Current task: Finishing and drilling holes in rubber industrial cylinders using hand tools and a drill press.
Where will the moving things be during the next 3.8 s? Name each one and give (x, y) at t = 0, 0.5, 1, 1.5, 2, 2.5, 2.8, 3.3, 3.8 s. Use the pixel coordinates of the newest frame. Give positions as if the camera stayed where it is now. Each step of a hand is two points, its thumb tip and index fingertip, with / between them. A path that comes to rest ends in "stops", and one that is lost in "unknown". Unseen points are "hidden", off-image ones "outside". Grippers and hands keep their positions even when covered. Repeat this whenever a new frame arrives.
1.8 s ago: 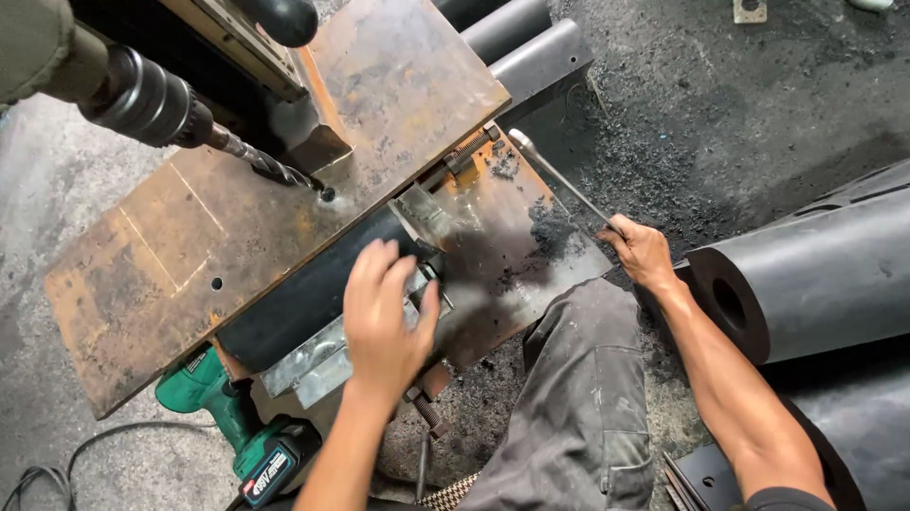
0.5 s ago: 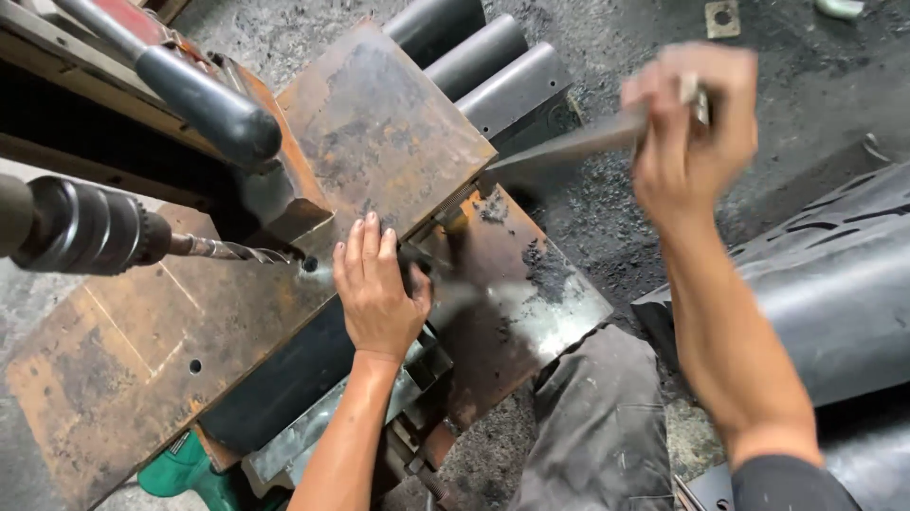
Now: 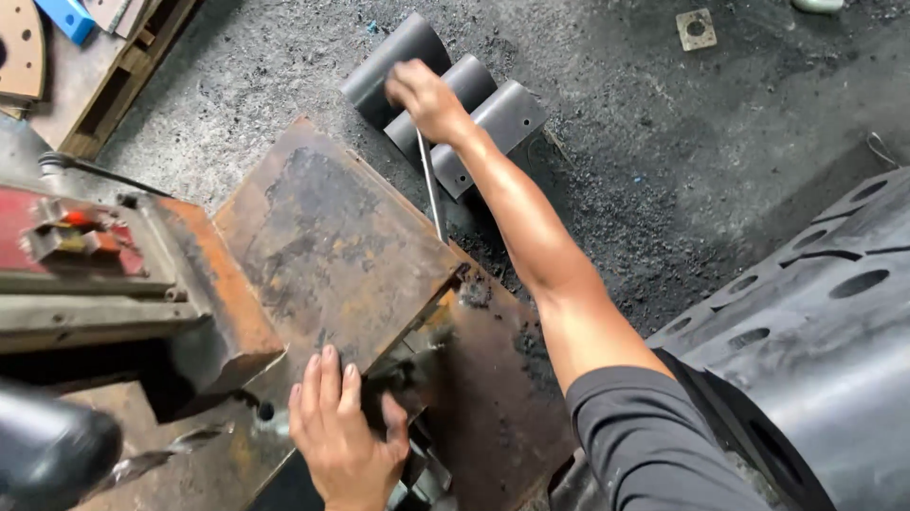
long silver combination wrench: (428, 168) (532, 265) (582, 335) (538, 259) (595, 240) (566, 213) (599, 308) (599, 281) (575, 282)
steel end-stop bolt: (407, 335) (414, 324) (420, 315) (416, 318) (411, 322) (385, 334) (373, 341) (426, 277) (429, 274)
left hand: (382, 391)/(349, 365) (378, 375)/(345, 349) (376, 388)/(340, 357) stops
right hand: (390, 85)/(396, 94) (569, 252)/(566, 275) (664, 391)/(665, 371) (574, 164)/(584, 181) (591, 230)/(560, 230) (584, 177)/(565, 202) (650, 315)/(631, 309) (678, 288)/(652, 286) (637, 289)/(612, 282)

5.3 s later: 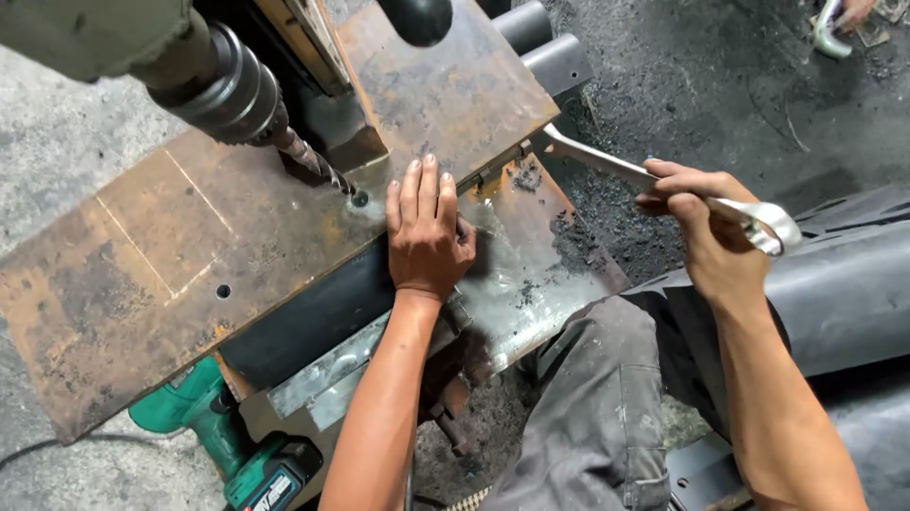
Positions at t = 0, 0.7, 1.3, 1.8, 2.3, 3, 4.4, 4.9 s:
long silver combination wrench: (657, 183) (617, 209) (617, 194) (626, 150) (640, 89) (648, 184) (607, 197) (610, 193)
left hand: (454, 218)/(445, 176) (436, 216)/(426, 179) (444, 217)/(433, 178) (447, 193)/(440, 178) (460, 205)/(445, 175) (453, 208)/(443, 163) stops
right hand: (677, 194)/(663, 184) (686, 238)/(663, 236) (662, 219)/(648, 215) unknown

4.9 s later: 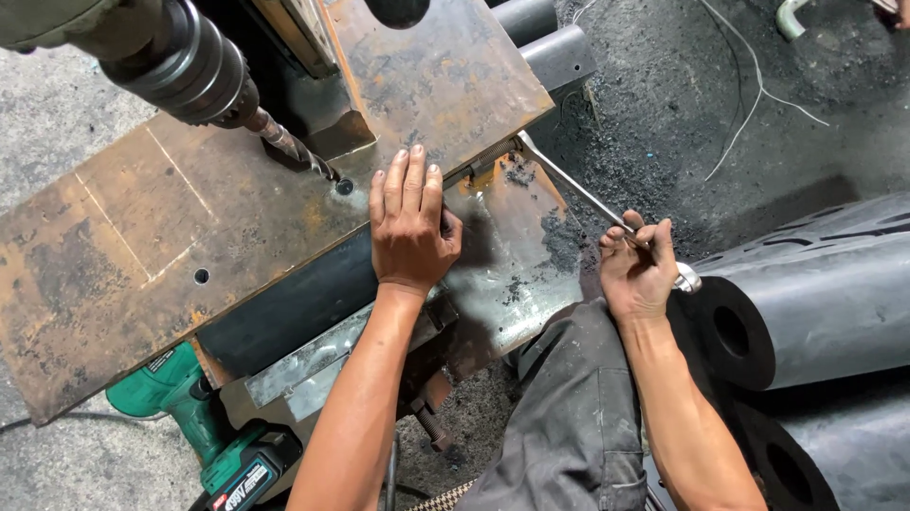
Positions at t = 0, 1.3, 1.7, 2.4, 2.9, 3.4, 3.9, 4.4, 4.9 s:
long silver combination wrench: (604, 210) (682, 364) outside outside outside outside (476, 494) (507, 433) (550, 487)
steel end-stop bolt: (498, 153) (478, 164) stops
long steel clamp screw: (431, 426) (431, 426) (431, 426) (431, 426) (412, 406) (418, 415) (405, 414) (415, 389) (420, 401)
left hand: (440, 212)/(433, 170) (475, 366)/(475, 341) outside (403, 506)/(452, 488) (408, 450)/(446, 444) (386, 465)/(437, 456) (400, 448)/(424, 439) (404, 454)/(422, 446) (380, 456)/(435, 448)
right hand: (670, 226)/(644, 242) (687, 411)/(661, 405) outside outside outside outside (482, 509)/(480, 500) (512, 445)/(527, 422) (583, 510)/(583, 478)

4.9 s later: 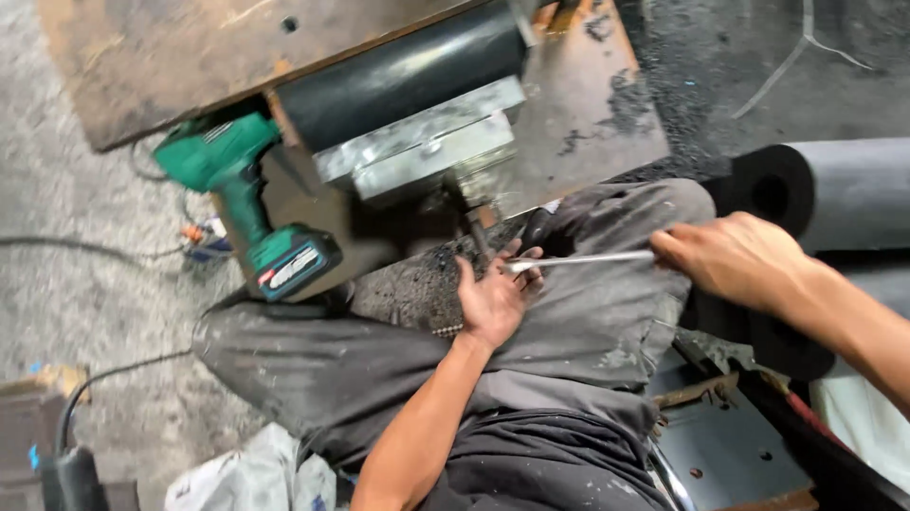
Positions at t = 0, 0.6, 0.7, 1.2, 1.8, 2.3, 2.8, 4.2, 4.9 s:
long silver combination wrench: (633, 255) (596, 276) (583, 275) (593, 250) (624, 238) (619, 280) (611, 275) (610, 285) (639, 242)
long steel clamp screw: (479, 236) (489, 221) (478, 225) (463, 248) (469, 237) (474, 226) (479, 228) (484, 219) (514, 248)
left hand: (456, 253)/(516, 242) (457, 252)/(514, 240) (459, 249)/(506, 241) (472, 259)/(486, 257) (498, 273)/(498, 250) (505, 272)/(513, 242) (500, 265)/(510, 250) (503, 262)/(519, 248) (511, 269)/(517, 247)
right hand: (666, 263)/(663, 246) (619, 293)/(608, 268) (600, 292)/(595, 270) (637, 250)/(632, 224) (650, 246)/(652, 219) (653, 309)/(664, 276) (644, 303)/(666, 282) (658, 321)/(670, 298) (702, 218)/(695, 208)

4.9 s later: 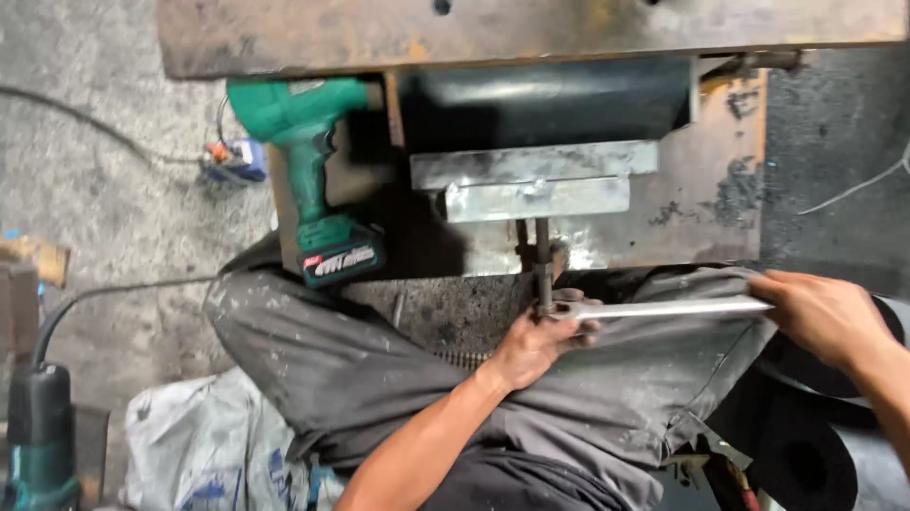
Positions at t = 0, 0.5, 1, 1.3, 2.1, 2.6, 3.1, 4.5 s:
long silver combination wrench: (690, 307) (699, 359) (696, 367) (699, 349) (714, 324) (692, 360) (672, 281) (647, 301)
long steel clamp screw: (543, 263) (547, 242) (551, 242) (556, 246) (546, 239) (546, 248) (546, 245) (535, 285)
left hand: (569, 317)/(578, 292) (560, 305)/(578, 289) (560, 301)/(579, 293) (564, 301)/(575, 294) (552, 307)/(578, 287) (524, 279)/(576, 288) (515, 282)/(559, 275) (519, 294)/(548, 283)
right hand: (768, 305)/(764, 293) (787, 412)/(792, 381) (761, 403)/(787, 391) (780, 390)/(810, 388) (831, 356)/(812, 340) (737, 402)/(800, 410) (732, 287)/(747, 269) (707, 314)/(743, 300)

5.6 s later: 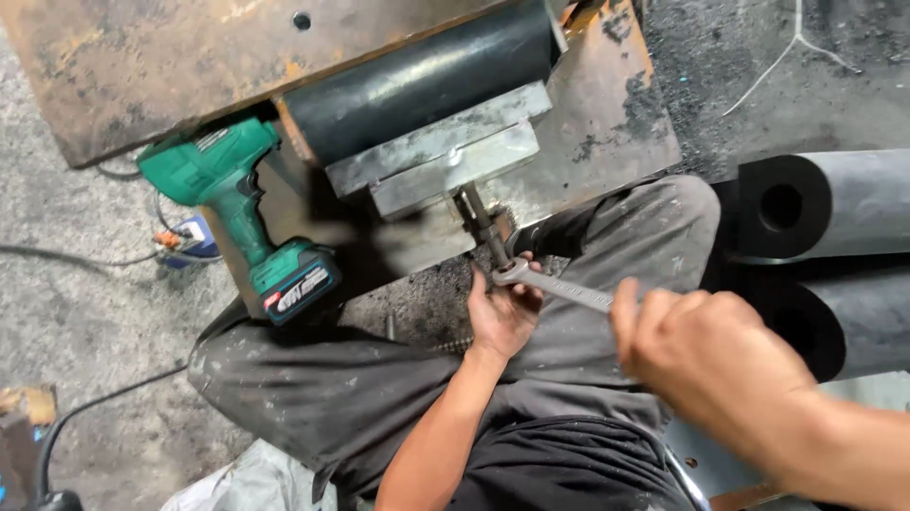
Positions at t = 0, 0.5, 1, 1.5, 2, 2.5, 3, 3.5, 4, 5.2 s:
long silver combination wrench: (604, 302) (599, 285) (601, 256) (594, 251) (650, 303) (613, 311) (605, 325) (616, 286) (614, 273) (681, 241)
long steel clamp screw: (486, 230) (484, 233) (479, 243) (476, 256) (482, 242) (474, 246) (479, 237) (481, 236) (476, 250) (485, 267)
left hand: (471, 261)/(527, 255) (478, 264)/(516, 264) (475, 274)/(506, 265) (474, 276)/(505, 260) (523, 296)/(535, 270) (509, 291)/(527, 273) (506, 279)/(516, 270) (507, 275)/(511, 267) (503, 277)/(502, 269) (483, 308)/(484, 290)
right hand: (671, 330)/(640, 280) (656, 305)/(634, 278) (660, 255)/(659, 216) (650, 242)/(645, 223) (697, 338)/(708, 307) (683, 334)/(682, 310) (657, 362)/(652, 339) (665, 303)/(667, 291) (666, 281)/(662, 265) (712, 275)/(717, 254)

